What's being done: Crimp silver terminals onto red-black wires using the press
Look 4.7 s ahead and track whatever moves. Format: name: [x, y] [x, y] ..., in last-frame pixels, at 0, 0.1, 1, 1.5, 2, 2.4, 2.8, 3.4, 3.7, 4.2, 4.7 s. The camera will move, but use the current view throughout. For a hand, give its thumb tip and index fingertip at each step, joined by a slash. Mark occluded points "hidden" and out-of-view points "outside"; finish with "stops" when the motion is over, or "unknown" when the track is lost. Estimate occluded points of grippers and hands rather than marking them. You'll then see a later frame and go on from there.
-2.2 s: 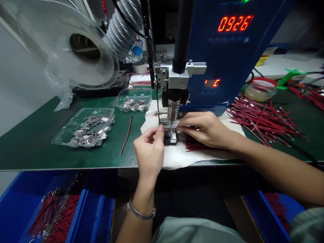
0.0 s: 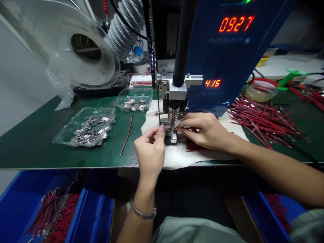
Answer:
red-black wire: [184, 129] [184, 129] [184, 130] [186, 129] [195, 141] [156, 150] [120, 134] [121, 136] stops
silver terminal: [168, 129] [168, 129] [167, 129] [167, 129] [157, 122] [146, 116] [138, 116] [129, 117] stops
silver terminal: hidden hidden hidden hidden hidden hidden hidden hidden [102, 135] [153, 120] [169, 127]
left hand: [165, 127]/[167, 130] [165, 127]/[167, 130] [165, 128]/[166, 131] [165, 127]/[166, 131] [189, 155]/[193, 155] [156, 140]/[155, 141] [126, 124]/[119, 131] [102, 130]/[94, 132] [104, 132]/[94, 134] [153, 123]/[155, 120] [167, 128]/[165, 127]
right hand: [182, 130]/[177, 132] [182, 130]/[177, 132] [184, 130]/[177, 130] [183, 130]/[177, 130] [187, 144]/[192, 147] [197, 123]/[194, 125] [198, 133]/[193, 135] [198, 133]/[194, 136] [192, 130]/[189, 131] [183, 130]/[177, 129] [182, 131]/[178, 129]

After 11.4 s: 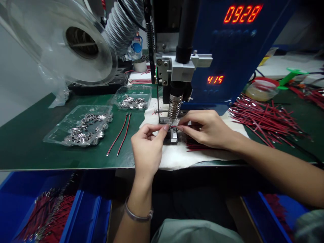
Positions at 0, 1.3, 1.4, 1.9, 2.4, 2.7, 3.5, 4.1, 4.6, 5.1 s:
red-black wire: [185, 126] [187, 127] [186, 127] [187, 127] [187, 127] [186, 127] [181, 130] [151, 138] [128, 128] [127, 131]
silver terminal: [171, 126] [166, 127] [166, 127] [166, 127] [166, 127] [166, 127] [164, 132] [138, 107] [134, 115] [136, 114]
left hand: [169, 126]/[165, 128] [164, 125]/[166, 128] [164, 126]/[166, 129] [164, 126]/[167, 127] [164, 126]/[167, 127] [164, 126]/[167, 127] [168, 137]/[169, 137] [155, 139]/[154, 135] [135, 122]/[130, 124] [101, 127]/[91, 133]
right hand: [182, 129]/[179, 128] [184, 129]/[179, 130] [184, 129]/[179, 130] [183, 129]/[178, 129] [184, 129]/[178, 129] [184, 129]/[178, 130] [189, 132]/[185, 134] [195, 121]/[192, 121] [197, 130]/[195, 131] [198, 130]/[194, 134]

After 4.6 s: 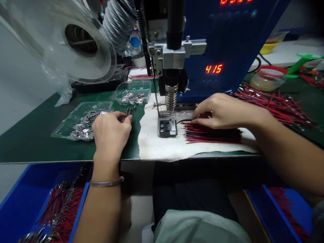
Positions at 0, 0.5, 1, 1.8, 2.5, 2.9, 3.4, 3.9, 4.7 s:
red-black wire: [190, 120] [189, 120] [188, 120] [183, 120] stops
left hand: [134, 116]/[130, 119] [102, 122]/[94, 128] [102, 125]/[96, 126] [103, 124]/[96, 125] [104, 123]/[97, 125] [103, 124]/[97, 125] [103, 123]/[97, 125] [102, 124]/[97, 125] [97, 128]/[97, 126]
right hand: [196, 122]/[194, 123] [197, 122]/[193, 126] [186, 119]/[181, 120] [181, 121]/[175, 121] stops

